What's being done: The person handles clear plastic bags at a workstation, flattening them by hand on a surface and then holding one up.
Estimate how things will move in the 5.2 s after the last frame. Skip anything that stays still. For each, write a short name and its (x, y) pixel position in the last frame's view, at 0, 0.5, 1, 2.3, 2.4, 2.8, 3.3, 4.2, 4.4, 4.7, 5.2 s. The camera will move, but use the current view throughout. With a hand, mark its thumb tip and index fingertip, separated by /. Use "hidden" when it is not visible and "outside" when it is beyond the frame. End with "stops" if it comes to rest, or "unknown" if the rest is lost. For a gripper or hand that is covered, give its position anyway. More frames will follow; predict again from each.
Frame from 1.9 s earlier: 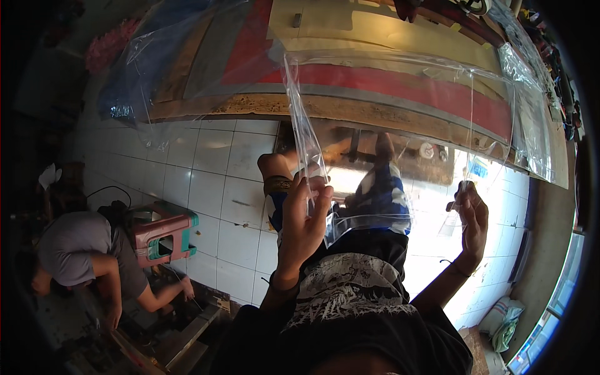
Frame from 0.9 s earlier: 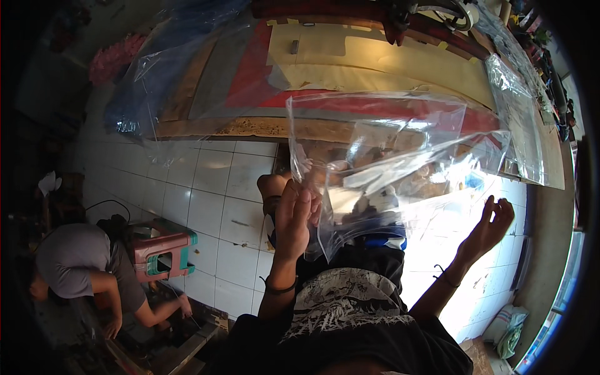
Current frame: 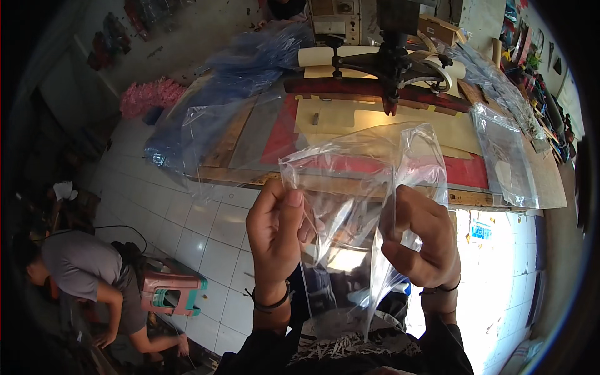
clear plastic bag: (361, 220) (306, 237) (324, 226) (320, 211) (318, 215) (332, 214) (354, 207) (368, 231) (366, 236) (364, 242) (365, 245)
left hand: (288, 192)/(295, 209) (237, 182)/(243, 203) (247, 151)/(255, 155) (239, 183)/(264, 180) (241, 183)/(262, 185) (274, 208)/(262, 181) (241, 213)/(244, 196) (326, 265)/(317, 229) (327, 271)/(314, 230) (309, 260)/(305, 229) (320, 249)/(312, 231)
right hand: (385, 246)/(396, 237) (315, 167)/(346, 173) (314, 150)/(342, 165) (331, 196)/(334, 175) (347, 195)/(350, 181) (359, 191)/(363, 182) (437, 220)/(424, 181) (402, 232)/(414, 216) (406, 233)/(417, 215) (418, 243)/(418, 215) (422, 244)/(423, 234)

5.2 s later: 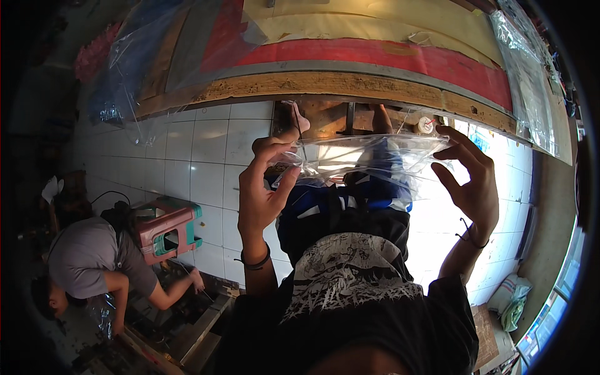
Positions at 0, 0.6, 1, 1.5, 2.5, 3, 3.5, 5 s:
clear plastic bag: (361, 164) (354, 171) (358, 169) (347, 176) (376, 114) (389, 106) (388, 115) (409, 129)
left hand: (300, 171)/(287, 147) (272, 176)/(269, 174) (304, 186)/(286, 159) (285, 182)/(264, 147) (274, 109)/(260, 92) (310, 122)/(298, 116) (336, 135)/(310, 111) (354, 114)/(315, 85)
right hand: (437, 168)/(439, 155) (437, 157)/(439, 148) (433, 151)/(436, 138) (430, 161)/(443, 150) (434, 199)/(428, 192) (414, 206)/(408, 185) (420, 225)/(411, 201) (336, 78)/(319, 55)

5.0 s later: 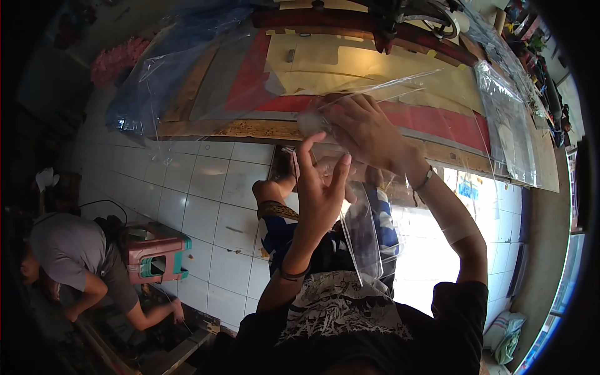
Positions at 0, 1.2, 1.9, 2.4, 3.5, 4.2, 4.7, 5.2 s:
clear plastic bag: (394, 173) (389, 162) (396, 160) (395, 164) (402, 186) (410, 184) (392, 177) (400, 167)
left hand: (350, 161)/(320, 135) (337, 126)/(328, 110) (313, 96)/(320, 99) (325, 92)/(335, 105) (328, 140)/(333, 150) (335, 151)/(334, 156) (337, 156)/(315, 127) (328, 137)/(330, 146)
right hand: (338, 130)/(326, 110) (343, 126)/(335, 104) (357, 118)/(338, 102) (362, 120)/(347, 116) (344, 168)/(341, 164) (344, 153)/(351, 143) (352, 146)/(334, 124) (356, 141)/(338, 115)

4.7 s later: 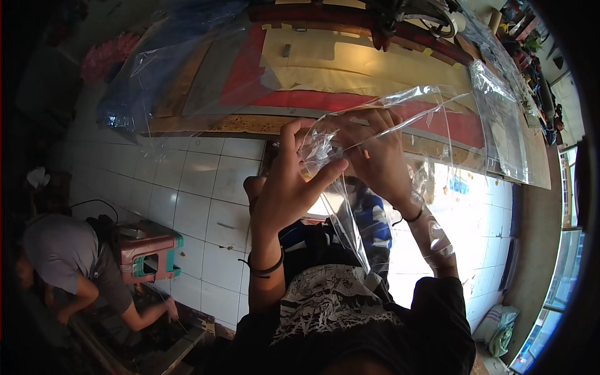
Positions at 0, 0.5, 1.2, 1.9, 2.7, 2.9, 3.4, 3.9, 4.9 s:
clear plastic bag: (389, 173) (396, 164) (391, 154) (386, 154) (391, 154) (395, 160) (395, 163) (390, 167) (382, 179)
left hand: (335, 153)/(312, 123) (325, 133)/(326, 143) (317, 145)/(316, 144) (300, 162)/(288, 132) (430, 107)/(430, 75) (415, 101)/(404, 76) (406, 89)/(390, 86) (400, 90)/(381, 86) (387, 113)/(371, 102)
right hand: (348, 143)/(331, 120) (351, 137)/(335, 111) (394, 100)/(392, 64) (383, 111)/(374, 91) (373, 132)/(361, 111) (369, 130)/(358, 109) (361, 142)/(356, 115) (361, 146)/(351, 118) (456, 170)/(447, 169)

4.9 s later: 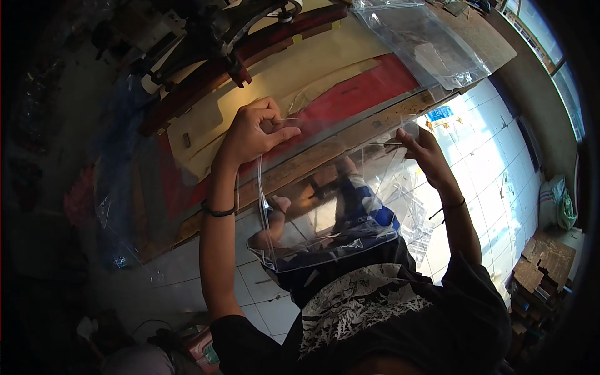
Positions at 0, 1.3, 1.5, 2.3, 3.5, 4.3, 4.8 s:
clear plastic bag: (333, 192) (312, 203) (308, 193) (291, 199) (294, 184) (286, 177) (273, 176)
left hand: (296, 132)/(277, 132) (268, 184)/(270, 186) (267, 172)/(262, 164) (252, 141)/(256, 140) (201, 154)/(197, 136) (243, 148)/(225, 123) (247, 150)/(217, 133)
right hand: (403, 129)/(397, 129) (363, 137)/(349, 123) (332, 148)/(327, 142) (262, 143)/(266, 132) (300, 82)/(314, 74) (283, 131)/(270, 92) (283, 133)/(274, 93)

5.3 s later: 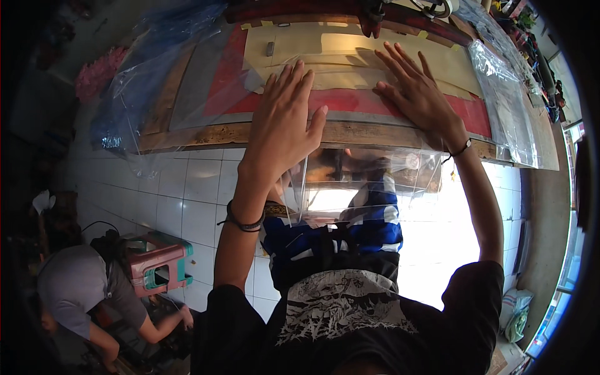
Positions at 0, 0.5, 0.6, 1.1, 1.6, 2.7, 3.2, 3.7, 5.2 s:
clear plastic bag: (347, 141) (345, 132) (342, 132) (347, 136) (359, 132) (388, 133) (383, 120) (370, 101) (376, 105)
left hand: (323, 105)/(309, 69) (326, 104)/(310, 65) (326, 104)/(312, 66) (284, 88)/(280, 72) (302, 181)/(297, 165) (315, 121)/(294, 82) (311, 117)/(293, 77) (347, 115)/(331, 74) (351, 127)/(337, 82)
right hand: (382, 85)/(383, 53) (381, 111)/(384, 69) (380, 113)/(383, 71) (403, 81)/(411, 60) (405, 184)/(440, 163) (457, 147)/(466, 133) (447, 147)/(449, 132) (402, 114)/(413, 83) (421, 120)/(421, 70)

